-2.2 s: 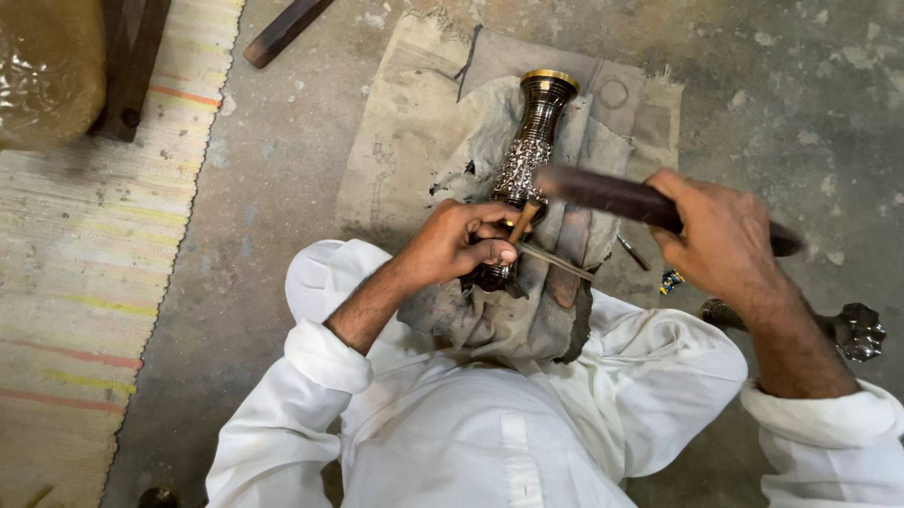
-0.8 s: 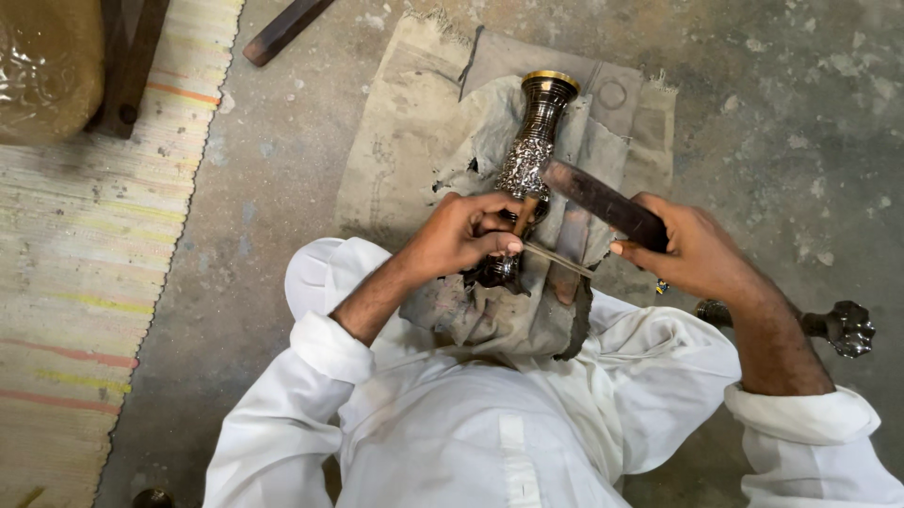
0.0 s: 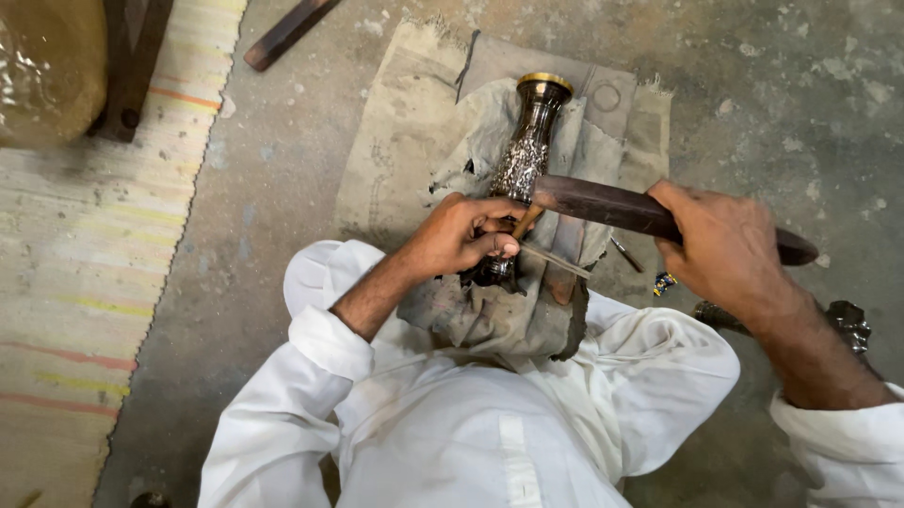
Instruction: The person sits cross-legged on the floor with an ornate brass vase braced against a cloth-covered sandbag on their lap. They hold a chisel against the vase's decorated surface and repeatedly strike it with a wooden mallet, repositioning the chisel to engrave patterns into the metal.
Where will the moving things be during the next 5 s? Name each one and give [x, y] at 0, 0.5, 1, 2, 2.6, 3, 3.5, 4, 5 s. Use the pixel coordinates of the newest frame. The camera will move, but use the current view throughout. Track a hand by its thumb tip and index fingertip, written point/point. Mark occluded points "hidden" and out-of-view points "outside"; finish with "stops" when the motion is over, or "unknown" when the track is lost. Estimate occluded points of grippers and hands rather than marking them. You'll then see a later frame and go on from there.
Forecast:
dark wooden mallet stick: [670, 219] [671, 221] [668, 194] [679, 243] [637, 223] [649, 214] [685, 201] [655, 254] [644, 262]
small orange-handled chisel: [524, 224] [525, 225] [521, 230] [515, 211] [537, 227] [538, 226] [539, 230] [541, 232] [522, 204]
left hand: [516, 248]/[524, 214] [516, 250]/[528, 212] [507, 249]/[523, 217] [519, 232]/[526, 201] [530, 248]/[537, 219] [529, 250]/[536, 221] [527, 252]/[538, 222] [530, 255]/[541, 223] [515, 231]/[519, 200]
right hand: [660, 230]/[661, 203] [662, 232]/[672, 206] [666, 234]/[672, 208] [663, 260]/[660, 235] [639, 254]/[646, 226] [636, 248]/[653, 230] [635, 248]/[653, 233] [646, 261]/[658, 238] [638, 280]/[641, 251]

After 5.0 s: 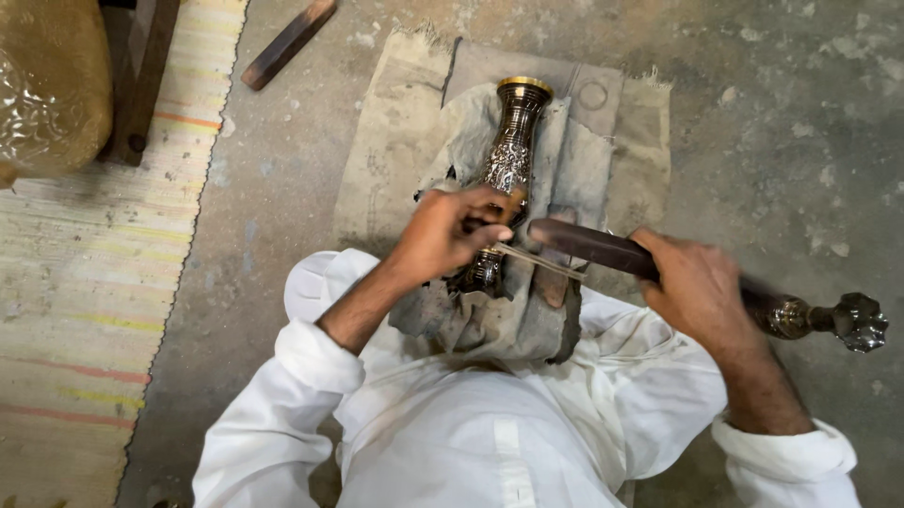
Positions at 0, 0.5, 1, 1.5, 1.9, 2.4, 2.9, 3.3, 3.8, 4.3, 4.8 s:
dark wooden mallet stick: [643, 260] [510, 274] [522, 263] [611, 257] [629, 214] [644, 224] [644, 214] [646, 216] [616, 215] [632, 211] [637, 241]
small orange-handled chisel: [511, 207] [452, 210] [443, 211] [520, 221] [521, 223] [517, 224] [515, 227] [513, 229] [507, 215] [532, 227] [532, 226]
left hand: [505, 235]/[509, 204] [473, 231]/[467, 206] [457, 227]/[457, 206] [516, 252]/[521, 210] [517, 254]/[521, 219] [513, 256]/[519, 222] [509, 258]/[517, 222] [508, 259]/[513, 225] [506, 242]/[508, 208] [526, 254]/[532, 221] [524, 253]/[529, 224]
right hand: [637, 278]/[638, 249] [506, 297]/[527, 280] [508, 300]/[527, 281] [592, 282]/[594, 261] [627, 237]/[640, 208] [623, 234]/[634, 207] [632, 230]/[638, 200] [628, 220]/[639, 192] [611, 259]/[624, 236] [610, 254]/[624, 233] [638, 258]/[653, 229]

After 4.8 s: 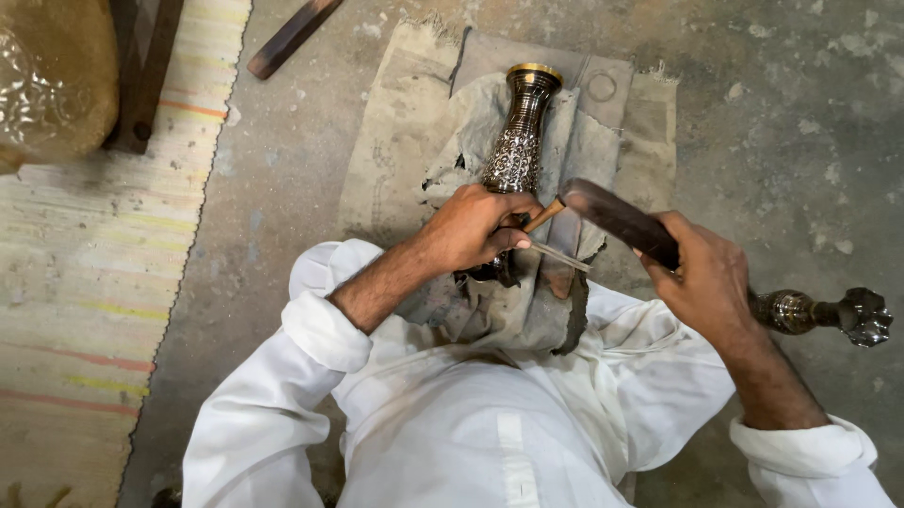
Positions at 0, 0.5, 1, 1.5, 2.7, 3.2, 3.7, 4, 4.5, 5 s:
dark wooden mallet stick: [644, 234] [681, 208] [679, 227] [658, 271] [602, 263] [556, 252] [579, 284] [586, 289] [630, 242] [642, 240]
small orange-handled chisel: [540, 217] [543, 222] [542, 224] [536, 223] [466, 215] [477, 220] [453, 195] [511, 195] [542, 200] [542, 201]
left hand: [531, 244]/[536, 215] [531, 248]/[538, 221] [529, 252]/[539, 221] [526, 246]/[539, 217] [466, 244]/[461, 223] [475, 249]/[469, 229] [463, 221]/[460, 201] [508, 220]/[515, 185] [535, 222]/[540, 192] [535, 222]/[541, 194]
right hand: [645, 251]/[660, 222] [642, 247]/[666, 226] [650, 254]/[673, 229] [650, 277]/[652, 247] [573, 288]/[576, 260] [530, 277]/[534, 269] [548, 294]/[552, 289] [568, 297]/[560, 284] [611, 272]/[634, 255] [645, 259]/[666, 220]

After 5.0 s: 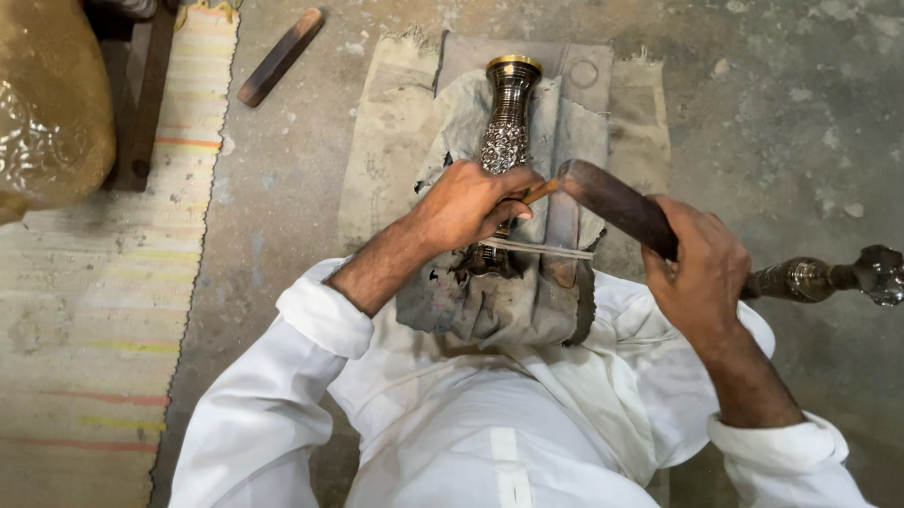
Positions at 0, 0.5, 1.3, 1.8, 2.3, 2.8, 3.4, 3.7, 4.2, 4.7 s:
dark wooden mallet stick: [643, 222] [683, 199] [660, 215] [647, 222] [672, 182] [681, 180] [695, 180] [682, 173] [697, 178] [516, 283]
small orange-handled chisel: [537, 193] [540, 195] [538, 195] [511, 188] [511, 187] [511, 191] [512, 195] [515, 195] [490, 183] [457, 175]
left hand: [532, 214]/[535, 186] [532, 215]/[532, 191] [528, 216]/[536, 189] [508, 213]/[512, 180] [506, 211]/[508, 178] [503, 210]/[509, 180] [499, 213]/[509, 185] [492, 212]/[509, 183] [499, 202]/[497, 172] [473, 198]/[466, 173]
right hand: [648, 240]/[665, 198] [654, 237]/[676, 206] [667, 227]/[686, 192] [642, 247]/[657, 217] [658, 193]/[656, 156] [665, 187]/[663, 153] [676, 187]/[669, 155] [671, 188]/[667, 155] [678, 198]/[674, 161] [514, 290]/[526, 265]

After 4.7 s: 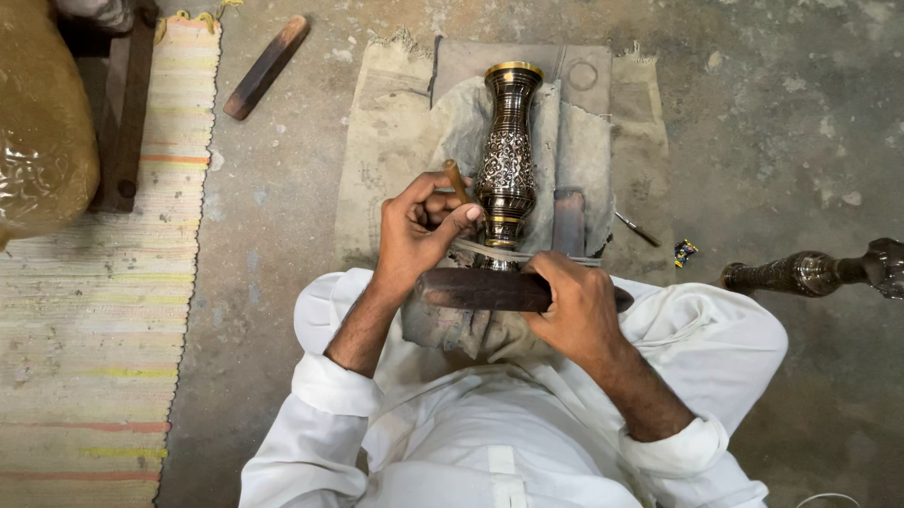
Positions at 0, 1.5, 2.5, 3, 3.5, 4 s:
dark wooden mallet stick: [523, 292] [674, 193] [685, 197] [700, 208] [718, 206] [693, 169]
small orange-handled chisel: [458, 185] [524, 200] [531, 199] [526, 204] [502, 193] [504, 202]
left hand: [475, 208]/[466, 182] [523, 221]/[523, 186] [521, 221]/[526, 187] [507, 220]/[525, 189] [506, 217]/[506, 184] [498, 215]/[503, 182]
right hand: [521, 299]/[532, 274] [646, 234]/[667, 212] [674, 215]/[678, 178] [681, 213]/[681, 180] [683, 225]/[673, 180] [672, 178]/[659, 145]

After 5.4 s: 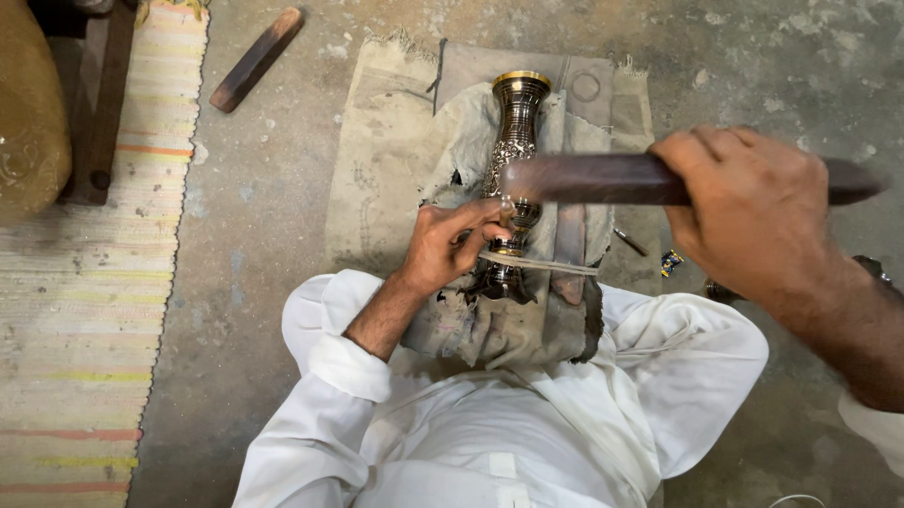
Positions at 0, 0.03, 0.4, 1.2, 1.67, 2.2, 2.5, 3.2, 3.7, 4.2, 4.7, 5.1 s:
dark wooden mallet stick: [692, 179] [685, 178] [698, 180] [634, 264] [661, 254] [674, 257] [692, 234] [672, 249] [670, 237] [695, 219] [697, 230] [700, 229]
small orange-handled chisel: [504, 210] [504, 212] [500, 213] [569, 201] [570, 206] [568, 205] [564, 203] [555, 206] [549, 207] [542, 205] [529, 206] [516, 204]
left hand: [483, 221]/[502, 200] [483, 221]/[501, 200] [486, 220]/[496, 201] [555, 222]/[565, 189] [546, 216]/[565, 190] [543, 212]/[565, 191] [545, 218]/[554, 193] [539, 222]/[546, 196] [525, 222]/[547, 192] [524, 223]/[540, 191] [485, 218]/[532, 191] [483, 220]/[516, 196]
right hand: [670, 186]/[668, 160] [673, 186]/[670, 161] [693, 177]/[682, 156] [608, 286]/[620, 261] [655, 277]/[680, 237] [662, 264]/[690, 233] [665, 259]/[693, 232] [666, 261]/[688, 227] [671, 252]/[690, 223] [679, 246]/[697, 208] [672, 230]/[685, 195] [673, 226]/[679, 192]

